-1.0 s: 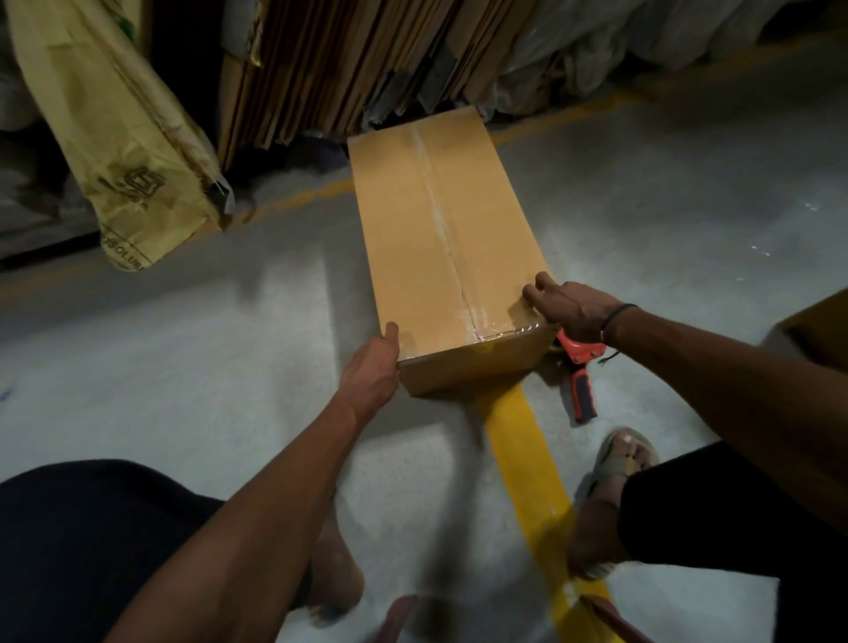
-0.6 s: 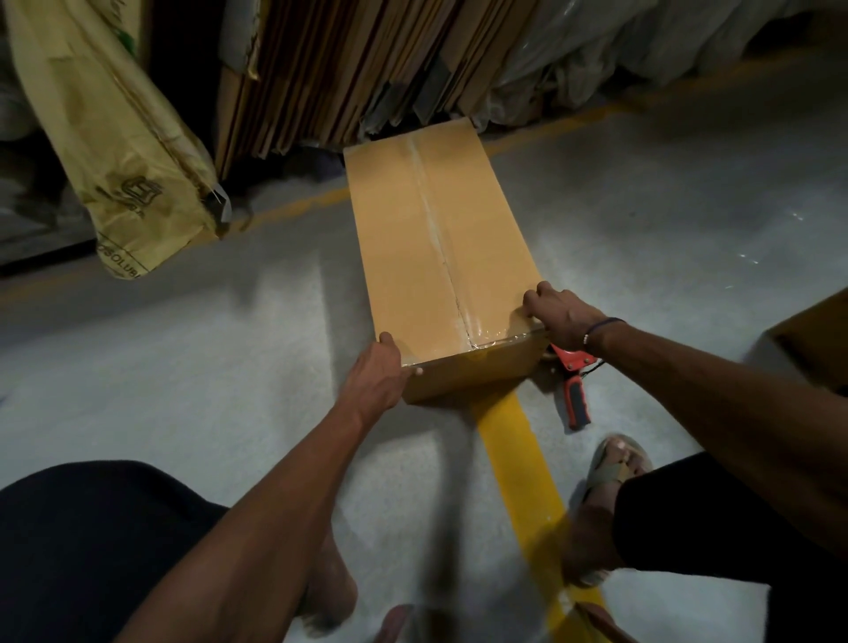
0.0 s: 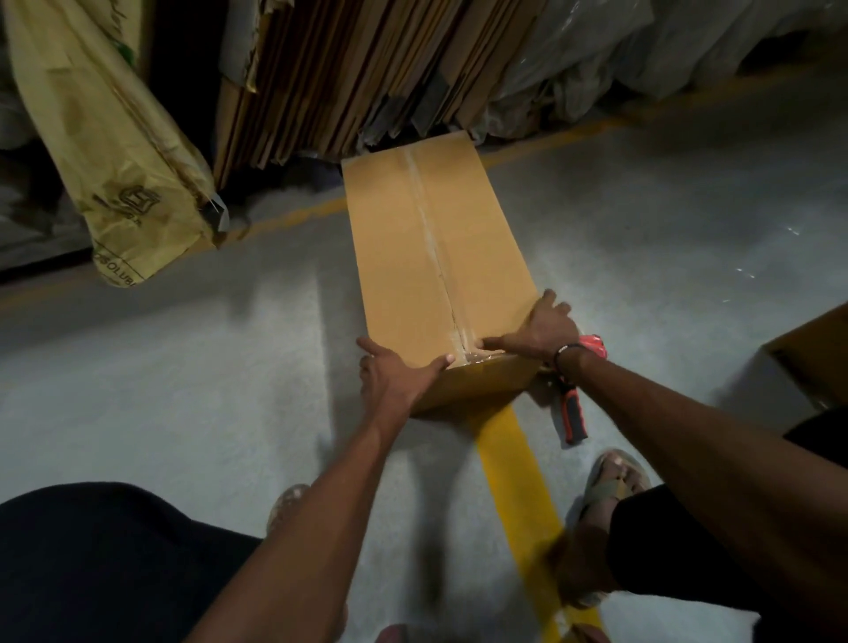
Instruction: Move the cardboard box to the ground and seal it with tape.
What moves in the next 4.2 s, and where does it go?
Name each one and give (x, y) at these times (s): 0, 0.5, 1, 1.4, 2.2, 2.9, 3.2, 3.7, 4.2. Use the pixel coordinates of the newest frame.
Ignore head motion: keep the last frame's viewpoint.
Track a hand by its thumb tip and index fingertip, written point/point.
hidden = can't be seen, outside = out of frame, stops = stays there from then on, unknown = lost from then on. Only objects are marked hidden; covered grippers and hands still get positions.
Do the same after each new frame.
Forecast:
taped tan cardboard box: (439, 272) (444, 273) (441, 272) (440, 269) (765, 6) hidden hidden hidden hidden
left hand: (451, 353)/(360, 342) (421, 364)/(377, 360) (382, 334)/(369, 327) (401, 301)/(375, 299) (590, 95)/(537, 92) unknown
right hand: (481, 346)/(543, 300) (508, 338)/(544, 313) (502, 300)/(527, 289) (501, 289)/(511, 275) outside unknown

